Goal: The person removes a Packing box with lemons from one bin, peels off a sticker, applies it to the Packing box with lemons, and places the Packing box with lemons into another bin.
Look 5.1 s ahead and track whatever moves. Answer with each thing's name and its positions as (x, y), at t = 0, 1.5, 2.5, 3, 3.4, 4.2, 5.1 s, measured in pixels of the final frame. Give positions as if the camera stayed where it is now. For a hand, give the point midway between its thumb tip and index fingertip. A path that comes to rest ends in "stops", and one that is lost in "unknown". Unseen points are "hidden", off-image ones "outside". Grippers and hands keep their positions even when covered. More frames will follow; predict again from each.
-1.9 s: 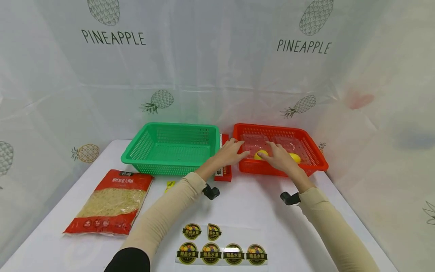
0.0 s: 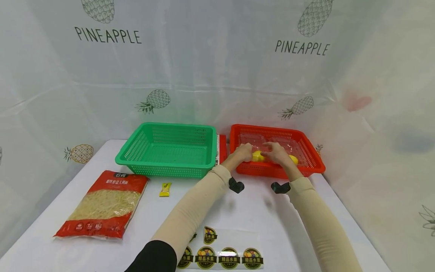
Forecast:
clear plastic box with lemon: (256, 148) (256, 141) (248, 145) (242, 153) (237, 164) (226, 186) (221, 197)
left hand: (254, 157) (248, 131) (233, 134) (223, 141) (217, 148) (208, 166) (199, 180)
right hand: (264, 150) (268, 138) (270, 131) (262, 143) (259, 151) (251, 173) (244, 188)

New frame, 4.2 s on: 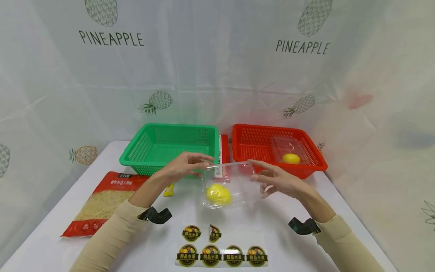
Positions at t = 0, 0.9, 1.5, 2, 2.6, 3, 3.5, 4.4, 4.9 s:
clear plastic box with lemon: (228, 184) (224, 196) stops
left hand: (211, 165) (202, 179) (201, 180) (200, 180) (197, 183) (194, 195) (200, 222) (214, 237) (212, 239)
right hand: (254, 172) (247, 187) (244, 187) (243, 186) (245, 186) (245, 196) (232, 225) (222, 238) (222, 238)

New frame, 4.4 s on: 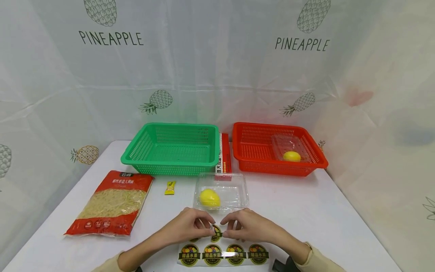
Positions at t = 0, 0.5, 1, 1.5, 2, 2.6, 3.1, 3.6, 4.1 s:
round black and gold sticker: (216, 233) (215, 234) (214, 234) (212, 228) (214, 213) (215, 196) (220, 191) (221, 185) (221, 184)
left hand: (215, 234) (213, 237) (211, 237) (211, 231) (213, 216) (215, 198) (218, 192) (218, 186) (219, 185)
right hand: (223, 235) (223, 236) (222, 237) (221, 236) (222, 219) (224, 195) (225, 194) (226, 188) (228, 186)

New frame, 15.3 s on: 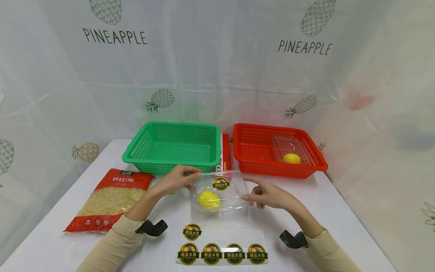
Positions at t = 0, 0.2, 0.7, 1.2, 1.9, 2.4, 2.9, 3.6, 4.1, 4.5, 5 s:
clear plastic box with lemon: (220, 192) (221, 189) (219, 180) (215, 170) (204, 148) (201, 145) (199, 139) (196, 143) (197, 144) stops
round black and gold sticker: (221, 183) (222, 180) (220, 171) (215, 161) (204, 138) (199, 134) (197, 130) (194, 134) (194, 137) (193, 140) (194, 142)
left hand: (201, 175) (200, 172) (198, 164) (194, 157) (183, 141) (181, 139) (182, 133) (179, 139) (181, 143) (181, 144) (181, 147)
right hand: (244, 191) (246, 188) (246, 175) (242, 159) (227, 149) (215, 144) (211, 138) (208, 139) (208, 140) (208, 141) (207, 145)

